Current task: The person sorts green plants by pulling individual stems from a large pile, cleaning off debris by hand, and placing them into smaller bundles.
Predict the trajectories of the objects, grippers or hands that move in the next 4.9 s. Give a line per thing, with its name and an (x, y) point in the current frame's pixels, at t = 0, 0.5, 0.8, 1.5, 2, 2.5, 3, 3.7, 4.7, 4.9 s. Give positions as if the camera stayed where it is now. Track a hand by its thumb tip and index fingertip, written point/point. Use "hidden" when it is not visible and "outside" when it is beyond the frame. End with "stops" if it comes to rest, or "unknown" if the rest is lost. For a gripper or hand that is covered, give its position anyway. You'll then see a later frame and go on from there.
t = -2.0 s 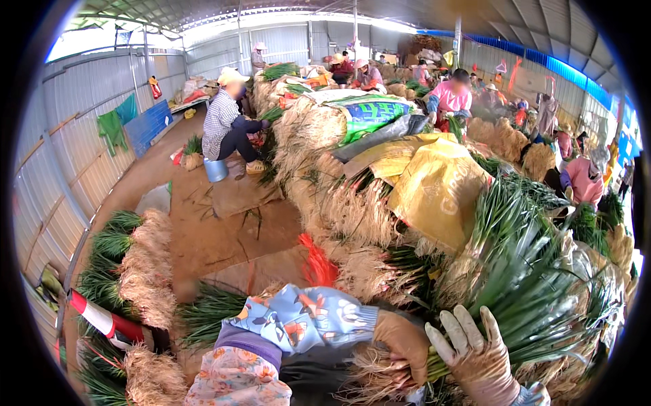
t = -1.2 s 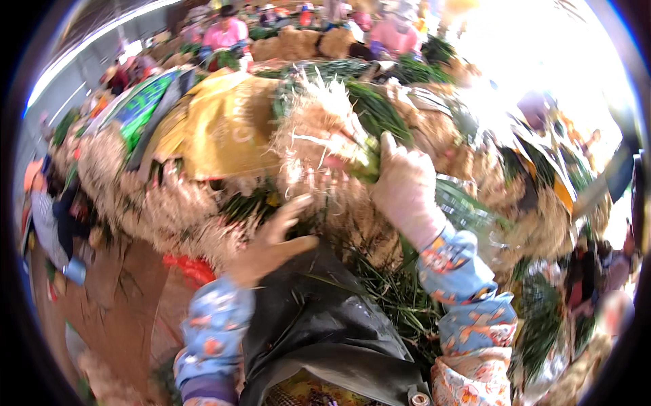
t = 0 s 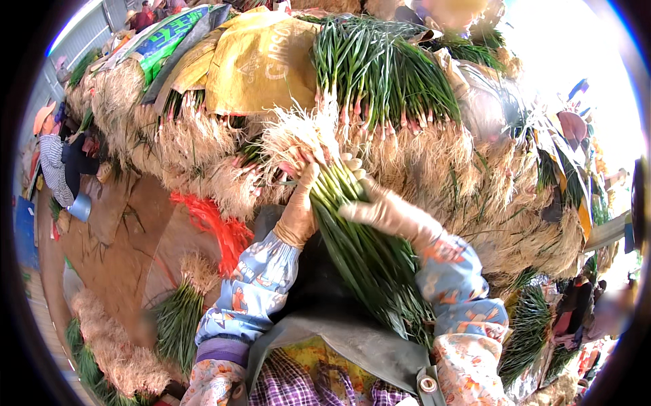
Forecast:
large bunch of green garlic: (344, 208) (347, 207) (347, 198) (347, 213) (349, 213) (339, 216) (343, 221) (72, 341) (184, 304) (181, 306)
left hand: (314, 163)/(343, 156) (321, 179)/(317, 165) (313, 173)/(321, 170) (331, 194)/(359, 169) (350, 179)/(351, 163) (341, 193)/(336, 181) (325, 177)/(320, 167) unknown
right hand: (345, 200)/(350, 155) (349, 203)/(347, 185) (352, 205)/(352, 182) (339, 233)/(337, 198) (325, 233)/(337, 190) (325, 227)/(340, 206) (330, 245)/(347, 193) (357, 242)/(358, 237) (350, 227)/(354, 224) (349, 224)/(354, 221)

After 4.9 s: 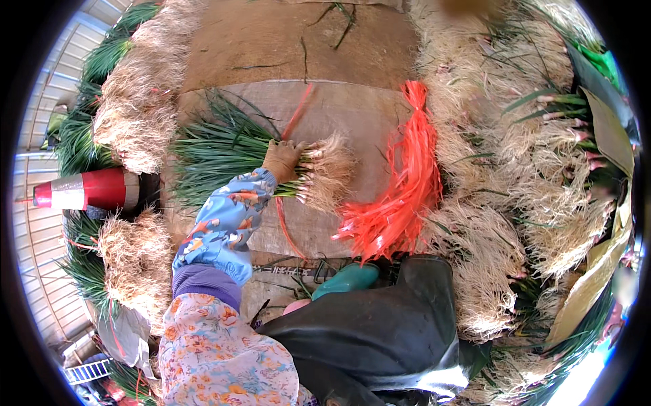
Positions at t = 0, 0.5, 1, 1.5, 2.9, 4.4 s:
small bunch of green garlic stems: hidden hidden hidden hidden (514, 386) (533, 405)
left hand: (296, 176)/(300, 147) (295, 182)/(302, 142) (256, 130)/(242, 126) (252, 109)/(247, 102) (494, 396)/(481, 398) outside
right hand: (432, 331)/(435, 329) (436, 331)/(438, 328) (425, 341)/(427, 338) (412, 369)/(414, 366) (506, 394)/(501, 387) (439, 390)/(437, 388)

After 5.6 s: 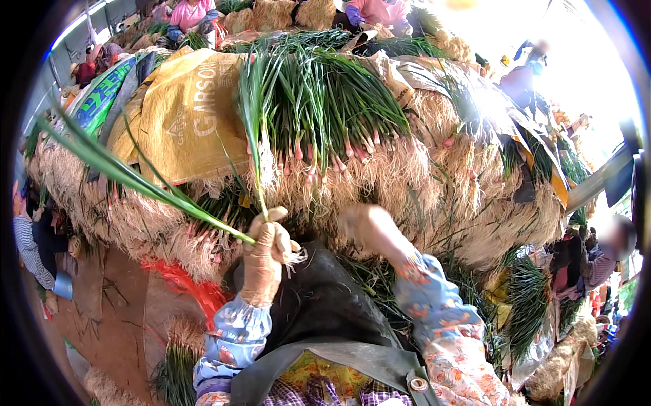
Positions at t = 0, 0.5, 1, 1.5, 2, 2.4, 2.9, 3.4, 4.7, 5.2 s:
small bunch of green garlic stems: (219, 223) (258, 212) (253, 219) (294, 182) (285, 188) (278, 199) (275, 226) (251, 220) (262, 224) (270, 228)
left hand: (269, 221)/(285, 216) (298, 238)/(316, 235) (291, 240)/(305, 238) (325, 206)/(326, 214) (310, 206)/(319, 223) (291, 215)/(299, 233) (299, 251)/(307, 271) (297, 228)/(315, 228) (281, 242)/(293, 265) (290, 244)/(298, 265)
right hand: (347, 223)/(345, 222) (385, 260)/(382, 251) (330, 133)/(342, 138) (329, 182)/(334, 183) (326, 188)/(331, 183) (345, 252)/(341, 246) (337, 219)/(335, 214) (341, 144)/(349, 142) (347, 246)/(335, 242) (321, 222)/(323, 216)

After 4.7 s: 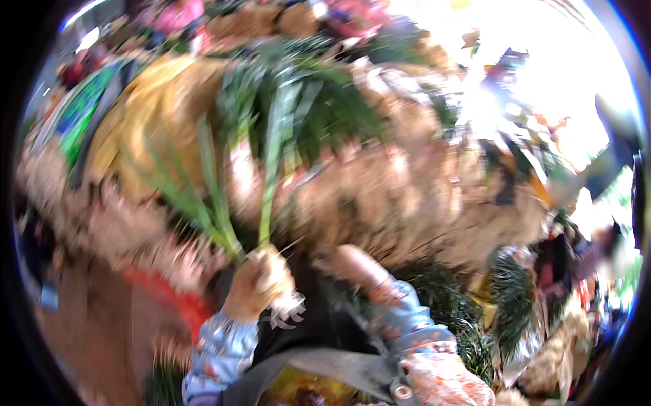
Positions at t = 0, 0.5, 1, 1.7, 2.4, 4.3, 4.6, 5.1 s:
small bunch of green garlic stems: (232, 239) (242, 241) (225, 235) (251, 185) (242, 217) (222, 238) (232, 232) (220, 240)
left hand: (252, 255)/(265, 277) (263, 256)/(272, 276) (261, 245)/(277, 243) (290, 202)/(292, 201) (275, 234)/(288, 235) (266, 236)/(279, 231) (265, 237)/(274, 240) (246, 244)/(262, 251)
right hand: (321, 255)/(308, 252) (293, 233)/(295, 226) (293, 198)/(299, 192) (301, 212)/(299, 207) (286, 196)/(276, 192) (289, 183)/(292, 183) (267, 225)/(275, 224) (255, 219)/(257, 221)

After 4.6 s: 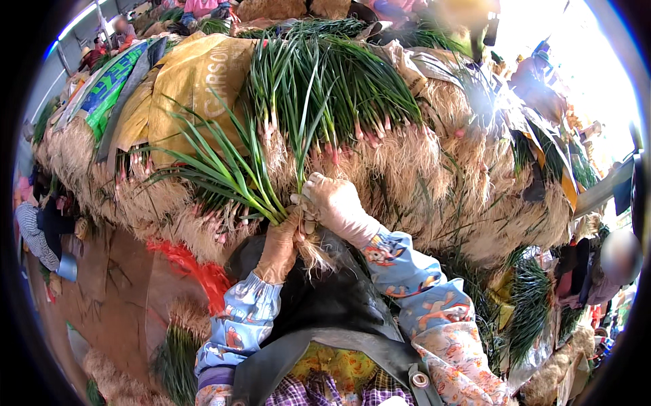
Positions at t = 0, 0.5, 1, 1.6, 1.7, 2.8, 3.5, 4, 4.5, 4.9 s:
small bunch of green garlic stems: (262, 201) (250, 207) (256, 212) (257, 218) (258, 219) (228, 196) (252, 203) (255, 210) (269, 187) (272, 192)
left hand: (297, 208)/(306, 212) (276, 213)/(293, 222) (280, 218)/(292, 228) (294, 228)/(303, 235) (292, 227)/(302, 235) (251, 205)/(264, 187) (278, 215)/(286, 235) (280, 226)/(286, 242) (304, 204)/(322, 210) (305, 203)/(312, 214)
right hand: (300, 196)/(308, 196) (288, 189)/(290, 192) (318, 200)/(322, 210) (295, 199)/(299, 205) (296, 200)/(301, 205) (337, 202)/(343, 196) (349, 225)/(349, 230) (308, 194)/(303, 203) (352, 112)/(364, 118) (337, 174)/(335, 179)

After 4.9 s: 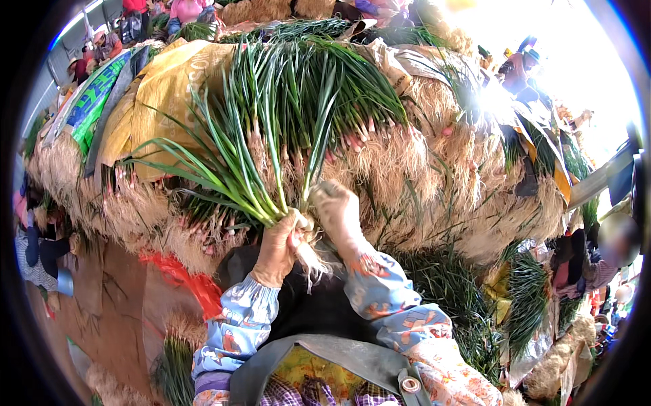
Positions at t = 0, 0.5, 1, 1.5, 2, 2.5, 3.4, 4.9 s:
small bunch of green garlic stems: (259, 201) (266, 216) (215, 201) (201, 218) (231, 207) (257, 211) (253, 227) (237, 214)
left hand: (292, 211)/(300, 223) (291, 233)/(300, 245) (245, 217)/(258, 187) (232, 242)/(249, 215) (270, 231)/(286, 223) (300, 227)/(301, 229) (283, 246)/(295, 246) (276, 230)/(280, 241)
right hand: (324, 180)/(323, 185) (305, 193)/(298, 200) (385, 149)/(389, 150) (315, 98)/(320, 111) (376, 106)/(367, 107) (304, 198)/(309, 198) (288, 212)/(284, 225) (288, 197)/(284, 203)

